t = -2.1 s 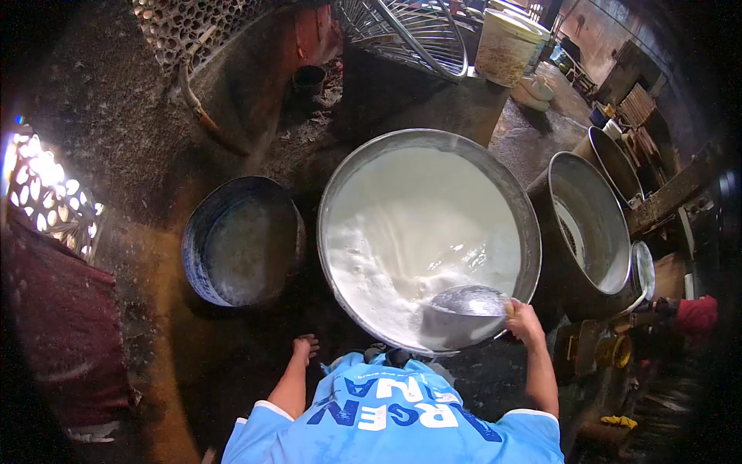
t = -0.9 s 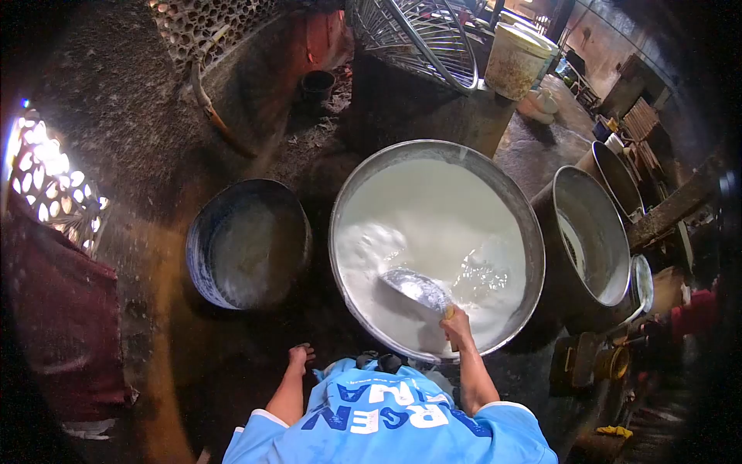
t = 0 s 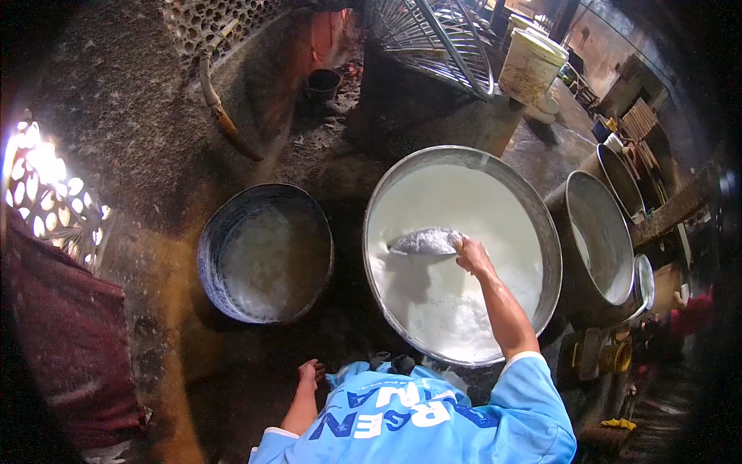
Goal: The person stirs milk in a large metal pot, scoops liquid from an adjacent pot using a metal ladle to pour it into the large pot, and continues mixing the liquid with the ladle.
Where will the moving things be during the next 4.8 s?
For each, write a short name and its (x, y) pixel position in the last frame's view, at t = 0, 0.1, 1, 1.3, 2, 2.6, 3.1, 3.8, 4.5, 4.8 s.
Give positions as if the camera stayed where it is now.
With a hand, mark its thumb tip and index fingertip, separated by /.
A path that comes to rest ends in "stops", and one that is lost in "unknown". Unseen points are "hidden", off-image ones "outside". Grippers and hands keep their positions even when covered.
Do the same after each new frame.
metal ladle with wooden handle: (427, 242) (430, 250) (524, 316) (542, 267) (467, 297) (437, 270) (432, 257) (499, 320) (516, 267) (481, 287)
left hand: (315, 360)/(318, 359) (316, 363)/(319, 361) (344, 361)/(348, 357) (347, 371)/(350, 367) (340, 367)/(343, 363) (316, 348)/(321, 345) (315, 367)/(317, 366) (343, 354)/(347, 350) (345, 374)/(347, 369) (338, 374)/(342, 370)
right hand: (463, 258)/(459, 249) (466, 264)/(462, 257) (559, 330)/(555, 315) (567, 296)/(569, 280) (493, 322)/(493, 315) (485, 301)/(482, 280) (466, 268)/(465, 264) (533, 330)/(530, 319) (538, 294)/(538, 287) (506, 311)/(505, 303)

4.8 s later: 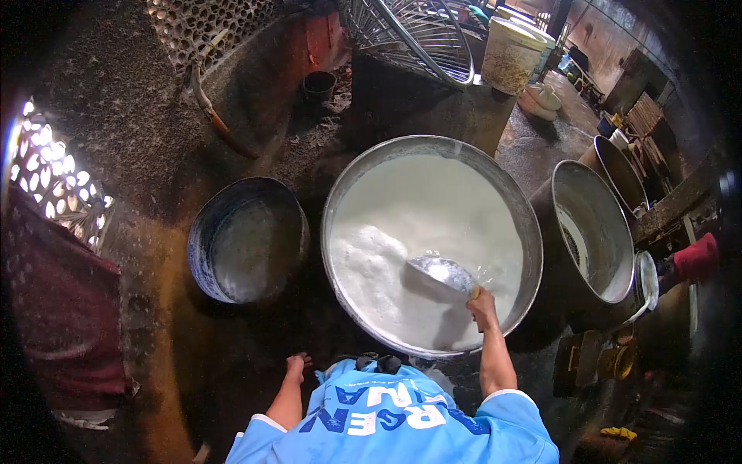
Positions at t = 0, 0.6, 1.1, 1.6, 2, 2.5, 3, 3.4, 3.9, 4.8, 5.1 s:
metal ladle with wooden handle: (444, 275) (380, 281) (375, 217) (421, 276) (459, 310) (504, 249) (447, 275) (402, 294) (371, 226) (440, 298) (472, 309)
left hand: (301, 356)/(307, 353) (289, 330)/(294, 327) (280, 339)/(284, 339) (288, 336)/(292, 335) (307, 336)/(311, 333) (312, 353)/(315, 349) (303, 354)/(307, 349) (296, 338)/(300, 334) (283, 333)/(287, 332) (293, 334)/(298, 331) (307, 341)/(311, 337)
right hand: (471, 302)/(471, 293) (418, 319)/(421, 306) (412, 234)/(411, 226) (449, 290)/(450, 285) (497, 325)/(495, 312) (532, 280)/(535, 264) (475, 302)/(475, 293) (432, 325)/(433, 313) (419, 251)/(416, 232) (468, 311)/(468, 304) (511, 326)/(511, 309)

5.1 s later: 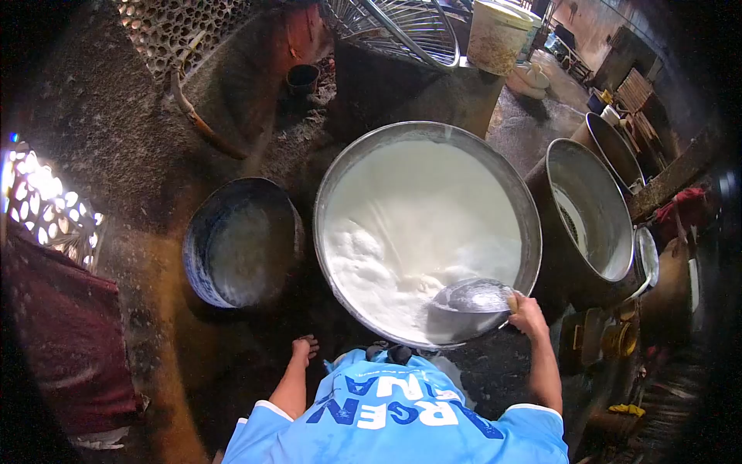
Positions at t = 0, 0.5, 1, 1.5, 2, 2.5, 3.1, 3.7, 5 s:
metal ladle with wooden handle: (473, 297) (488, 237) (427, 274) (384, 301) (256, 203) (232, 210) (254, 261) (227, 244) (446, 245)
left hand: (309, 340)/(313, 336) (311, 352)/(314, 348) (291, 344)/(295, 343) (274, 330)/(278, 329) (265, 368)/(268, 367) (237, 397)/(241, 395) (239, 412)/(244, 414) (228, 382)/(233, 381) (253, 354)/(257, 354)
right hand: (513, 312)/(513, 295) (518, 266)/(519, 259) (458, 302)/(458, 294) (423, 335)/(426, 322) (297, 256)/(307, 255) (263, 217)/(271, 220) (267, 288)/(271, 288) (247, 278)/(252, 277) (441, 294)/(443, 294)

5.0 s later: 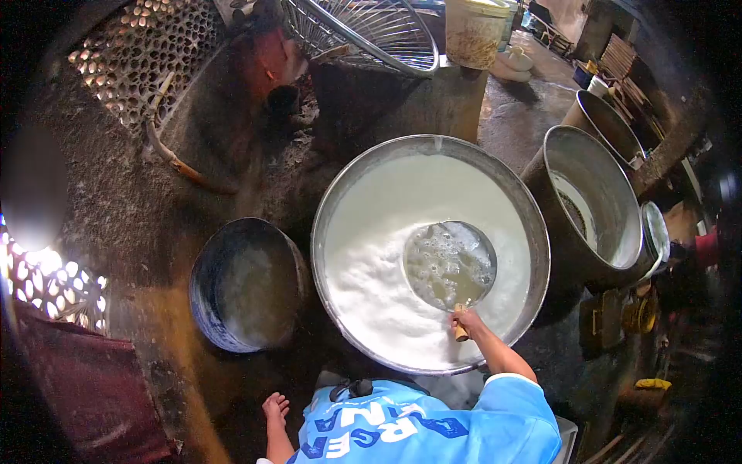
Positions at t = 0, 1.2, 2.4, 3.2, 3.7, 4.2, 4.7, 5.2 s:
metal ladle with wooden handle: (450, 266) (349, 244) (502, 311) (447, 289) (392, 315) (353, 244) (407, 295) (475, 324)
left hand: (274, 396)/(277, 394) (283, 394)/(288, 392) (334, 387)/(336, 384) (326, 388)/(331, 383) (306, 368)/(311, 364) (296, 374)/(300, 372) (302, 377)/(305, 374) (322, 374)/(327, 370)
right hand: (451, 316)/(453, 316) (385, 259)/(385, 240) (553, 329)/(546, 307) (484, 313)/(483, 304) (437, 346)/(438, 328) (398, 259)/(395, 237) (443, 309)/(444, 295) (519, 335)/(517, 318)

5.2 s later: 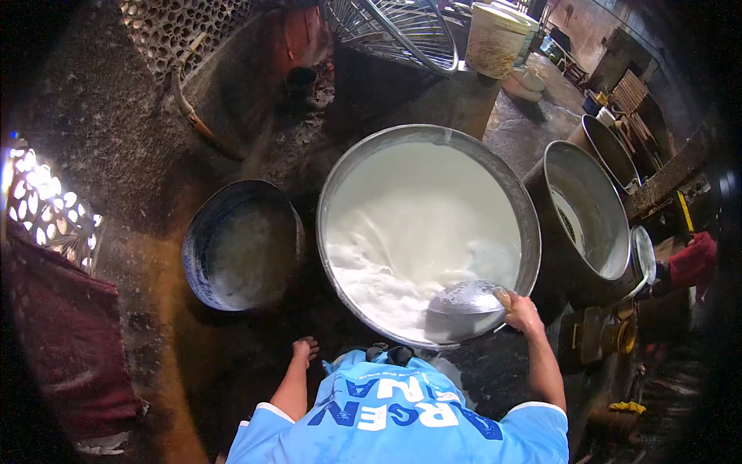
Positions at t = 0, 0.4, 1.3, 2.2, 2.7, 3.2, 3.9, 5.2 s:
metal ladle with wooden handle: (468, 299) (506, 235) (406, 278) (372, 230) (427, 284) (495, 287) (453, 260) (372, 225)
left hand: (308, 341)/(313, 337) (315, 355)/(319, 351) (304, 337)/(308, 333) (282, 344)/(285, 343) (293, 329)/(297, 327) (317, 348)/(321, 345) (311, 361)/(317, 358) (285, 347)/(289, 346)
right hand: (511, 313)/(509, 297) (539, 270)/(541, 253) (440, 311)/(441, 294) (417, 241)/(414, 232) (460, 297)/(460, 285) (543, 309)/(536, 286) (486, 287)/(484, 272) (413, 239)/(410, 229)

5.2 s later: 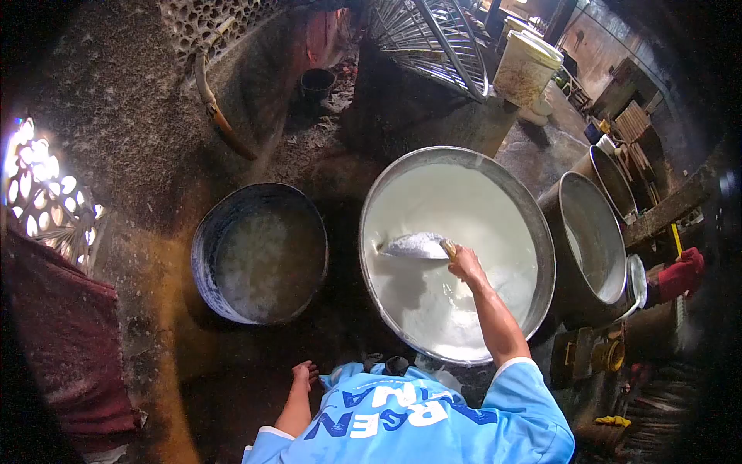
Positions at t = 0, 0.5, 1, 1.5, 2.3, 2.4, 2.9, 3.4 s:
metal ladle with wooden handle: (416, 247) (463, 303) (527, 308) (507, 270) (431, 308) (429, 300) (416, 238) (454, 296)
left hand: (309, 363)/(311, 361) (323, 349)/(326, 346) (340, 365)/(343, 362) (342, 378)/(345, 372) (320, 351)/(324, 349) (316, 349)/(320, 347) (306, 359)/(308, 357) (316, 354)/(320, 351)
right hand: (456, 263)/(453, 254) (492, 318)/(491, 310) (565, 327)/(560, 306) (532, 297)/(531, 285) (469, 339)/(469, 323) (474, 333)/(472, 312) (458, 253)/(454, 241) (486, 310)/(485, 303)

